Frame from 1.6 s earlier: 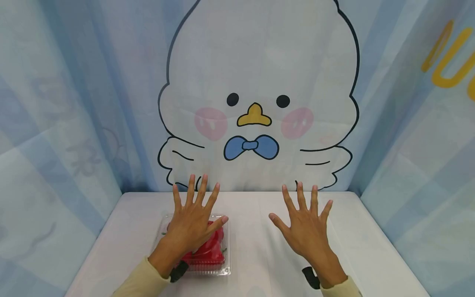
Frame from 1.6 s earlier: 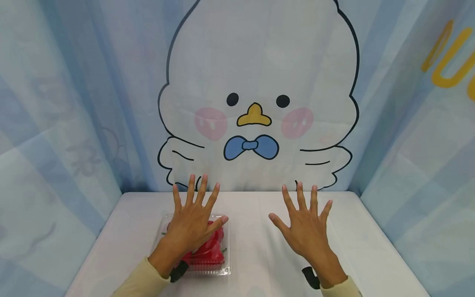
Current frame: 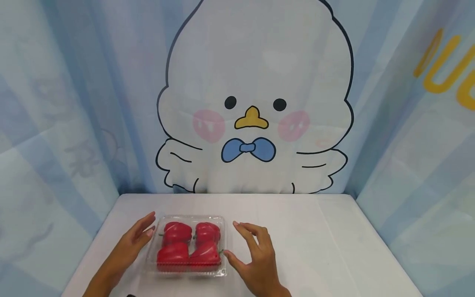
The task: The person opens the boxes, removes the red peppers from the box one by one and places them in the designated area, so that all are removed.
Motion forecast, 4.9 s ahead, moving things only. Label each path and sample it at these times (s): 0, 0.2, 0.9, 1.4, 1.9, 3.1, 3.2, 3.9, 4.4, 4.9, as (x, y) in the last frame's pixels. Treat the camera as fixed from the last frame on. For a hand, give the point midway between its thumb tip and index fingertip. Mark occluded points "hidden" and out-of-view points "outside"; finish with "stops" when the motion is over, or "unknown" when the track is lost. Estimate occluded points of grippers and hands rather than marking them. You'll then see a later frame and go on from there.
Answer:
clear plastic box lid: (189, 243) (189, 243) (189, 243) (188, 243) (188, 243) (188, 230) (188, 228) (188, 219) (188, 212) (190, 205)
left hand: (159, 219) (157, 223) (154, 233) (153, 239) (153, 239) (158, 242) (159, 243) (162, 240) stops
right hand: (230, 235) (216, 246) (176, 272) (176, 272) (180, 268) (186, 249) (186, 247) (186, 229) (191, 216) (208, 199)

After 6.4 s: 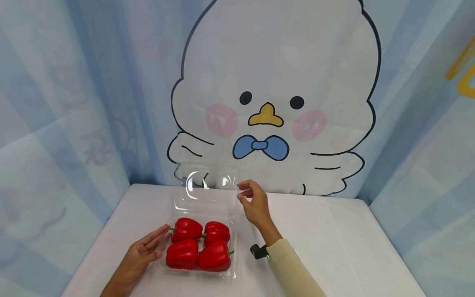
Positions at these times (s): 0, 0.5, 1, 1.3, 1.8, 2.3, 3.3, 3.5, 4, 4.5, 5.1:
clear plastic box lid: (207, 188) (209, 191) (210, 199) stops
red bell pepper: (215, 257) (215, 257) (215, 257) (215, 257) (215, 257) (215, 257) (215, 257) (216, 256) (217, 255) (220, 248) (233, 233)
right hand: (239, 189) (238, 196) (238, 201) (239, 201) (237, 195) (227, 215) (213, 251) (213, 254) (214, 251) (219, 244) (232, 229)

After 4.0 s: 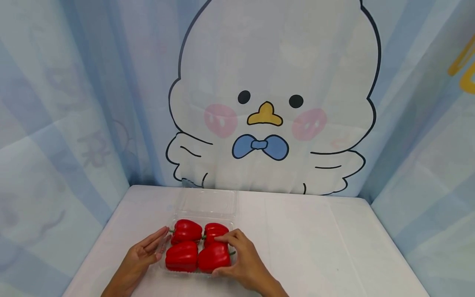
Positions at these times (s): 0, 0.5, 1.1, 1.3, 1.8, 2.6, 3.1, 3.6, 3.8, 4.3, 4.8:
red bell pepper: (215, 257) (218, 250) (230, 234) (235, 230) (247, 221) (258, 225) stops
right hand: (214, 252) (218, 245) (231, 230) (237, 225) (249, 217) (260, 220) (262, 223) (261, 223) (261, 221) (255, 212) (235, 217)

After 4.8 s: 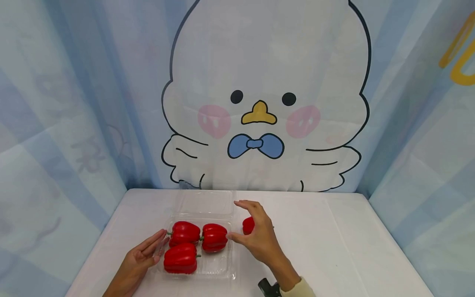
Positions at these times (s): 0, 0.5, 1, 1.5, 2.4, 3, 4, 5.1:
red bell pepper: (215, 238) (215, 238) (215, 238) (215, 238) (213, 239) (214, 236) (230, 231) (254, 248)
right hand: (232, 217) (216, 224) (212, 230) (210, 232) (208, 240) (210, 235) (226, 229) (250, 246)

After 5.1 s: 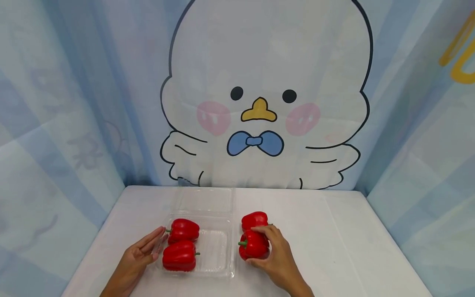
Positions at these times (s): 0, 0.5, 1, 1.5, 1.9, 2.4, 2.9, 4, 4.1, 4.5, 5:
red bell pepper: (254, 245) (257, 252) stops
right hand: (249, 243) (252, 249) (250, 249) (248, 245) (244, 236) (230, 233) (215, 235) (188, 247) (186, 248) (180, 250) (177, 252)

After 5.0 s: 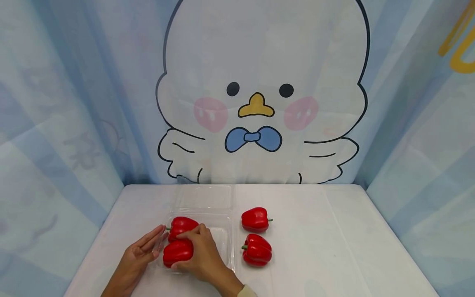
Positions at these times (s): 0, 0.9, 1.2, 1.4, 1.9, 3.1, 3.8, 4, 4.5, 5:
red bell pepper: (179, 253) (181, 253) (182, 252) (184, 251) (189, 248) (214, 231) (234, 220) (239, 218) (253, 214) (266, 213)
right hand: (177, 249) (180, 247) (182, 246) (184, 246) (189, 244) (214, 225) (235, 215) (240, 213) (254, 209) (267, 208)

